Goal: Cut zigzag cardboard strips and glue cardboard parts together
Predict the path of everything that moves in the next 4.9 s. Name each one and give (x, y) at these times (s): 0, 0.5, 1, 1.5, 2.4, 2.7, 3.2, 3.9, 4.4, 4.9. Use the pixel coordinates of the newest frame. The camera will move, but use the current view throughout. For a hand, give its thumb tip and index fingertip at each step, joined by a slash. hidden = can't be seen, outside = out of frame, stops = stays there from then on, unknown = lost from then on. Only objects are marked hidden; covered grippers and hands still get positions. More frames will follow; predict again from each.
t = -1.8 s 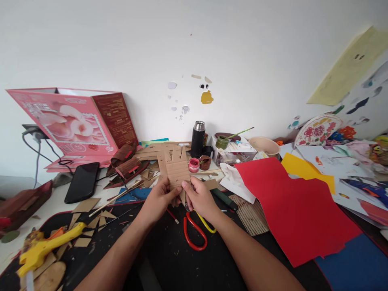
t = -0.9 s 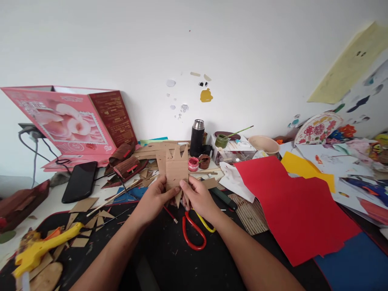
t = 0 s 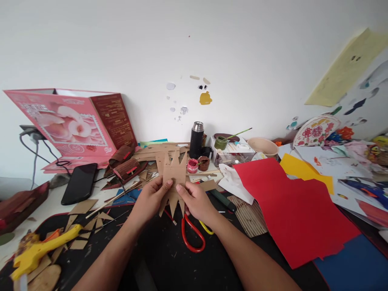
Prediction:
zigzag-cut cardboard piece: (174, 185) (175, 193) (172, 194) (177, 201) (168, 202) (168, 203) (170, 204) (172, 202) stops
left hand: (177, 181)/(176, 184) (179, 183)/(178, 187) (175, 177)/(174, 183) (181, 184)/(172, 195) (174, 185)/(167, 193) (173, 185)/(166, 193) (176, 187)/(173, 190) (180, 187)/(176, 188) (177, 187)/(174, 188) (176, 188)/(172, 191)

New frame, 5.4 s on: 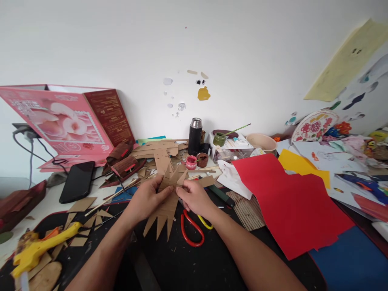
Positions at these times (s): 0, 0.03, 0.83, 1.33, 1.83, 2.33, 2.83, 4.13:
zigzag-cut cardboard piece: (168, 200) (170, 199) (170, 195) (169, 196) (171, 197) (171, 192) stops

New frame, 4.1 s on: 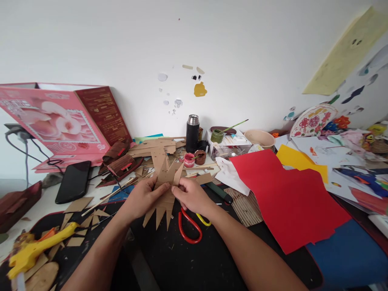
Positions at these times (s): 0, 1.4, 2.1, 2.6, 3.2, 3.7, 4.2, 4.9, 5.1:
zigzag-cut cardboard piece: (166, 192) (166, 187) (167, 189) (170, 186) (166, 184) (166, 185) (170, 184) (166, 182) (167, 181)
left hand: (173, 183)/(171, 187) (173, 181)/(171, 182) (175, 182)/(169, 186) (173, 180)/(170, 185) (172, 178)/(169, 179) (172, 178)/(169, 181) (172, 180)/(168, 186) (171, 175)/(170, 178) (173, 177)/(172, 180)

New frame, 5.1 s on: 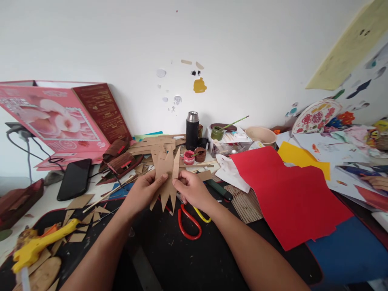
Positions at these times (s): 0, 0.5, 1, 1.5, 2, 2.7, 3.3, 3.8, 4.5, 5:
left hand: (172, 174)/(171, 177) (171, 175)/(170, 179) (173, 177)/(170, 181) (172, 177)/(168, 183) (171, 177)/(165, 188) (170, 175)/(164, 184) (170, 176)/(166, 183) (169, 177)/(163, 188) (166, 174)/(163, 181) (167, 174)/(163, 184)

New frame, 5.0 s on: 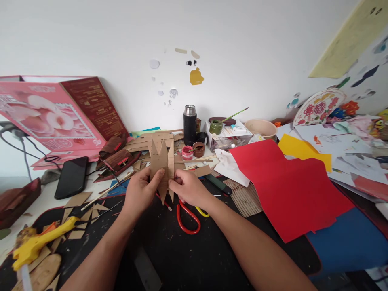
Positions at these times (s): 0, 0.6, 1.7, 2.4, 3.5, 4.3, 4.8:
left hand: (163, 170)/(161, 180) (165, 172)/(162, 182) (161, 169)/(160, 176) (161, 169)/(158, 178) (169, 176)/(163, 185) stops
right hand: (168, 182)/(174, 185) (169, 183)/(173, 185) (166, 186)/(170, 190) (166, 183)/(173, 189) (174, 173)/(176, 181) stops

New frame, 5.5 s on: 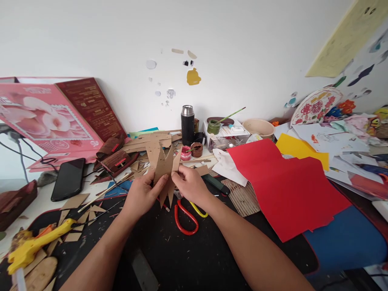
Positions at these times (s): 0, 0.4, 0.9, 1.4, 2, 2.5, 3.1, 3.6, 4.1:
zigzag-cut cardboard piece: (166, 175) (166, 176) (165, 176) (162, 180) (163, 181) (163, 180) (163, 187) stops
left hand: (166, 176)/(164, 181) (167, 178)/(164, 185) (168, 173)/(168, 173) (166, 174)/(164, 178) (168, 176)/(166, 179) (168, 175)/(166, 178) (168, 175)/(166, 177) (168, 177)/(164, 180) (168, 177)/(166, 180)

